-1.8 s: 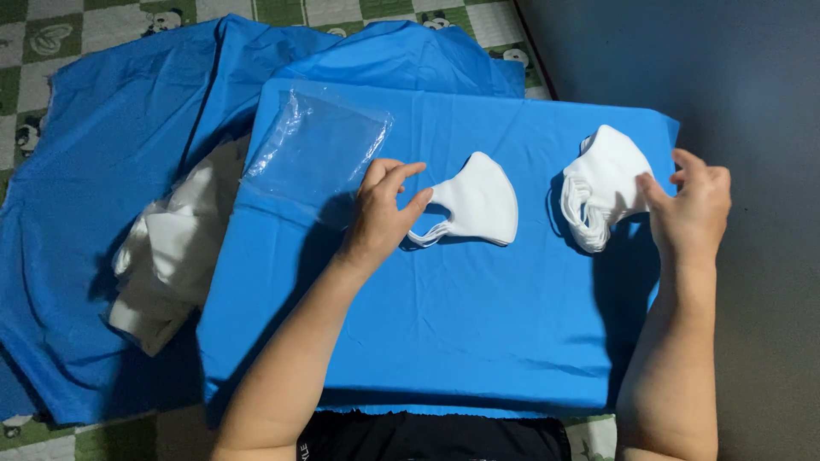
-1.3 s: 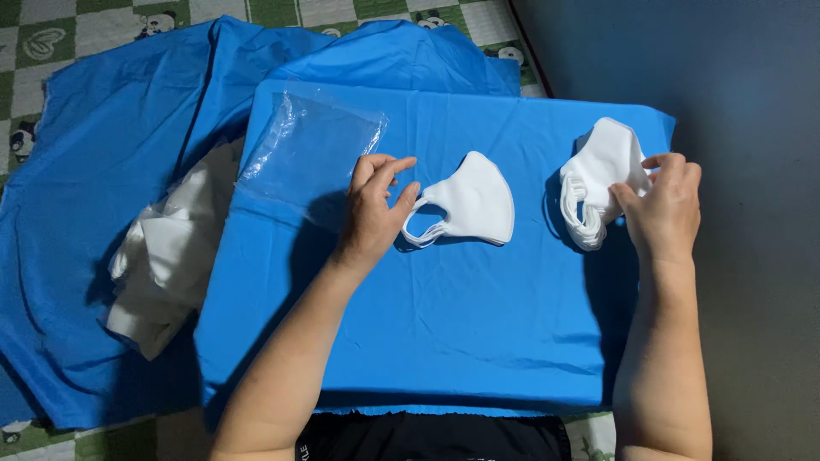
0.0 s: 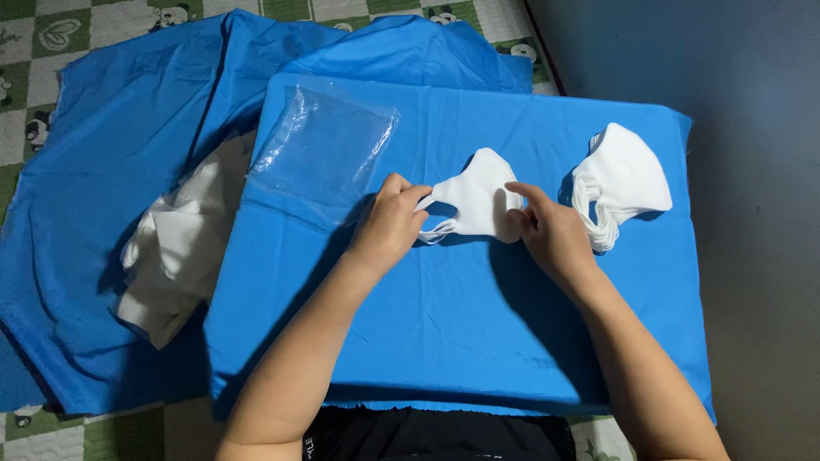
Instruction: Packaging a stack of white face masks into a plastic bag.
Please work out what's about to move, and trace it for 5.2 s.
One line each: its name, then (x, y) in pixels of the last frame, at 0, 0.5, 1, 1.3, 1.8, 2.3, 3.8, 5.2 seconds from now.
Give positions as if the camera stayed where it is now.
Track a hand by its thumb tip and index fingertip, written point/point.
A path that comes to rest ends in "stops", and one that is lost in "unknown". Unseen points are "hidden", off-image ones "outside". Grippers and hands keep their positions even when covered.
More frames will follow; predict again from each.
white face mask: (625, 174) (625, 174) (625, 174) (625, 174) (622, 166) (620, 167) (485, 199) (485, 199)
white face mask: hidden hidden hidden hidden hidden hidden (629, 168) (604, 170)
left hand: (423, 214)/(428, 189) (426, 215)/(427, 187) (436, 214)/(426, 179) (439, 204)/(428, 171) (438, 204)/(432, 175) (443, 203)/(432, 166) (442, 214)/(427, 180) (468, 220)/(452, 154)
right hand: (516, 216)/(511, 185) (519, 214)/(511, 189) (626, 175)/(642, 148) (632, 186)/(661, 166) (635, 190)/(674, 153) (664, 177)/(667, 168) (577, 197)/(571, 173) (637, 187)/(649, 181)

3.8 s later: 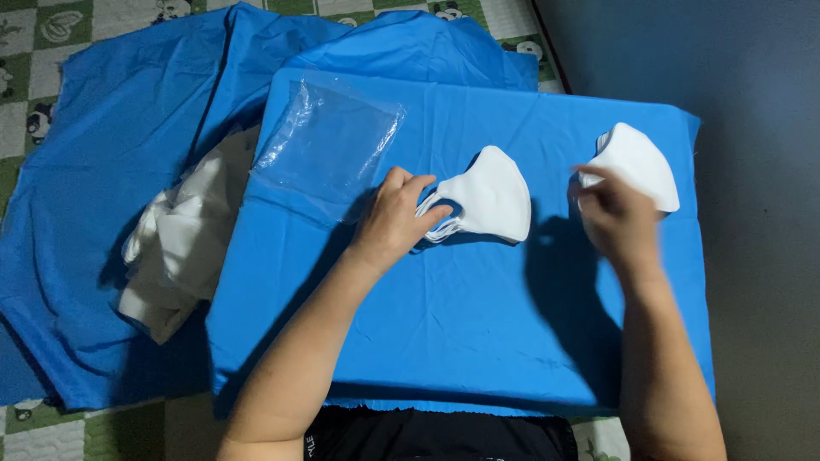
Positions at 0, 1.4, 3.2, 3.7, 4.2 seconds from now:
white face mask: (637, 166) (612, 168) (511, 195) stops
left hand: (447, 211)/(432, 177) (474, 217)/(458, 151) unknown
right hand: (584, 196)/(578, 171) (646, 186)/(658, 180) (564, 213)/(549, 192) (558, 212)/(546, 190) (553, 209)/(545, 189)

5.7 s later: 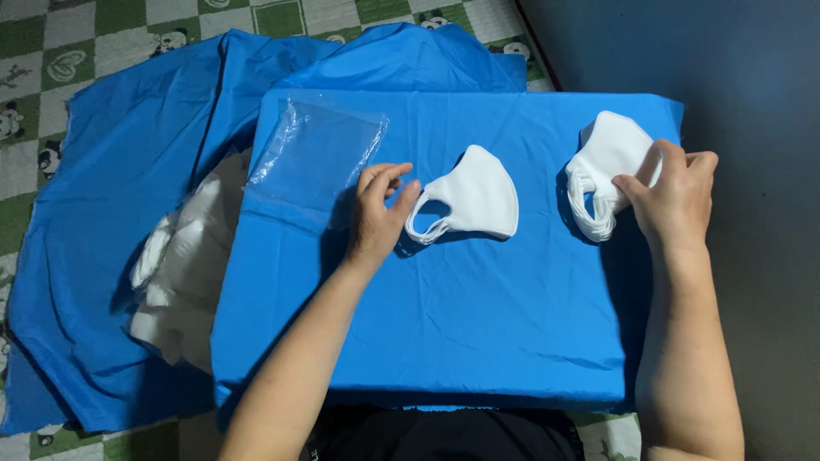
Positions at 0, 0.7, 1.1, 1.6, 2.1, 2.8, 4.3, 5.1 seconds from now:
white face mask: (616, 158) (616, 157) (614, 154) (484, 189) (474, 196) (475, 198) (475, 198) hidden
white face mask: hidden hidden hidden (626, 168) (626, 168) (626, 168) (574, 176) (478, 196)
left hand: (416, 187)/(411, 166) (420, 190)/(419, 172) (430, 197)/(422, 169) (432, 203)/(432, 168) (422, 218)/(423, 192) (423, 218)/(426, 188) (440, 213)/(429, 158) (426, 220)/(425, 190)
right hand: (618, 183)/(657, 147) (624, 182)/(658, 143) (656, 164)/(657, 158) (524, 199)/(530, 163) (515, 209)/(502, 192) (519, 207)/(507, 192) (618, 192)/(626, 171) (517, 210)/(506, 185)

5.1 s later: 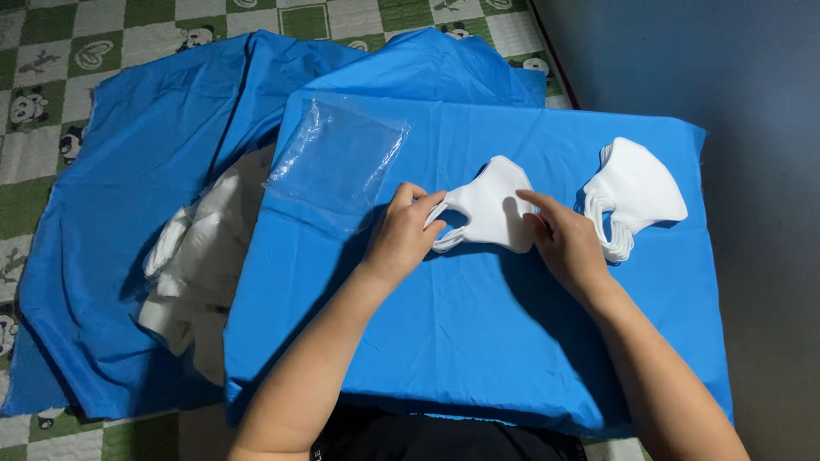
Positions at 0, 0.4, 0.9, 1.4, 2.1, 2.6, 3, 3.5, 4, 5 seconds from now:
white face mask: (638, 186) (638, 186) (638, 186) (637, 180) (634, 172) (513, 192) (501, 202) (500, 206) (499, 197) (499, 197)
left hand: (442, 224)/(442, 195) (439, 219)/(441, 195) (447, 205)/(434, 182) (448, 201)/(436, 181) (447, 202)/(438, 164) (442, 199)/(443, 166) (441, 214)/(444, 186) (434, 219)/(440, 196) (447, 210)/(434, 180) (444, 209)/(436, 179)
right hand: (532, 220)/(523, 194) (534, 220)/(523, 199) (638, 199)/(699, 157) (636, 203)/(678, 168) (677, 182)/(687, 177) (554, 207)/(562, 170) (537, 217)/(528, 191) (534, 220)/(521, 199) (646, 188)/(661, 156) (655, 200)/(678, 182)

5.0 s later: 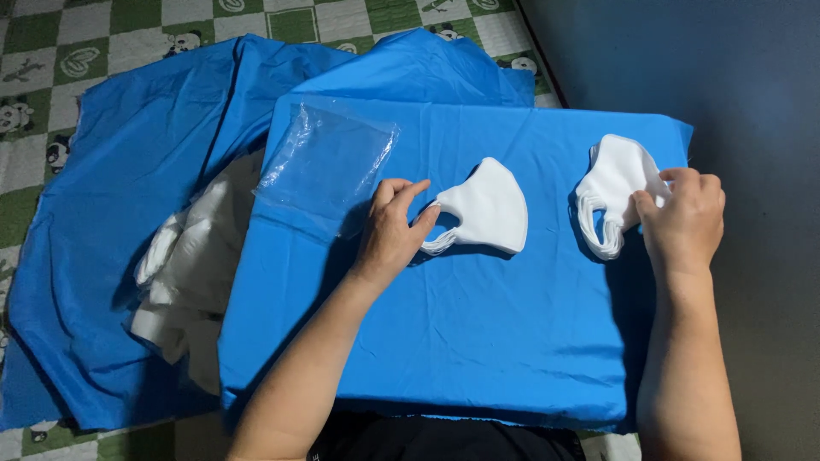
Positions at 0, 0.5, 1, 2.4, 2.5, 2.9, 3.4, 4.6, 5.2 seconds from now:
white face mask: (621, 178) (530, 205) (493, 198) (488, 207) (488, 207) (488, 207) (488, 207) hidden hidden
white face mask: hidden (627, 181) (627, 181) (627, 181) (624, 182) (630, 177) (534, 204) (488, 204) (488, 207)
left hand: (435, 209)/(426, 179) (473, 251)/(463, 179) (437, 213)/(440, 186) (442, 211)/(427, 185) (443, 211)/(427, 184) (443, 212)/(427, 184) (472, 244)/(455, 167) (435, 220)/(428, 187) (437, 204)/(421, 176)
right hand: (644, 196)/(666, 178) (582, 219)/(585, 207) (532, 220)/(534, 185) (639, 196)/(656, 184) (640, 197)/(666, 174) (676, 179)/(676, 177) (580, 217)/(590, 198) (538, 216)/(527, 198) (626, 202)/(649, 204)

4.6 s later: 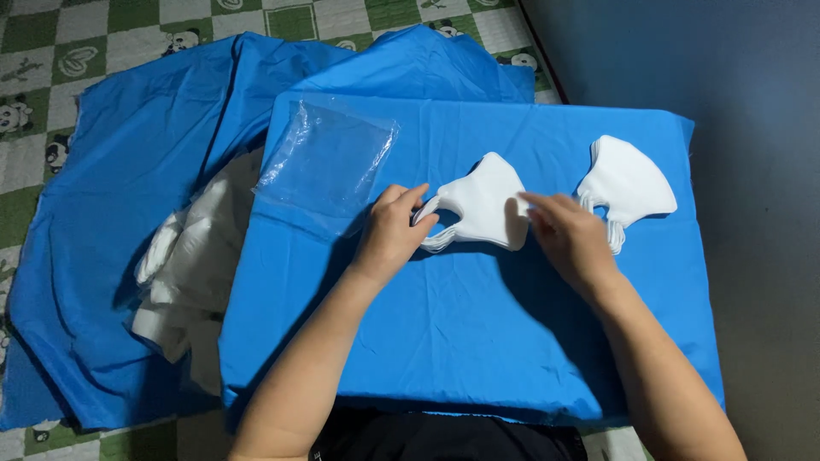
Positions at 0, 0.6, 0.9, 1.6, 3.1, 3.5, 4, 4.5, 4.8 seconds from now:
white face mask: (628, 181) (628, 181) (621, 174) (625, 179) (487, 200) stops
left hand: (433, 218)/(426, 186) (435, 202)/(419, 174) (433, 202)/(418, 173) (438, 206)/(421, 172) (430, 220)/(434, 193) (435, 218)/(434, 187) (441, 205)/(430, 180) (438, 201)/(429, 180) (435, 200)/(426, 178)
right hand: (536, 214)/(525, 196) (624, 199)/(647, 201) (624, 200)/(668, 158) (673, 177)/(674, 159) (523, 220)/(508, 205) (506, 245)/(502, 200) (634, 188)/(663, 156) (635, 201)/(668, 171) (656, 186)/(666, 177)

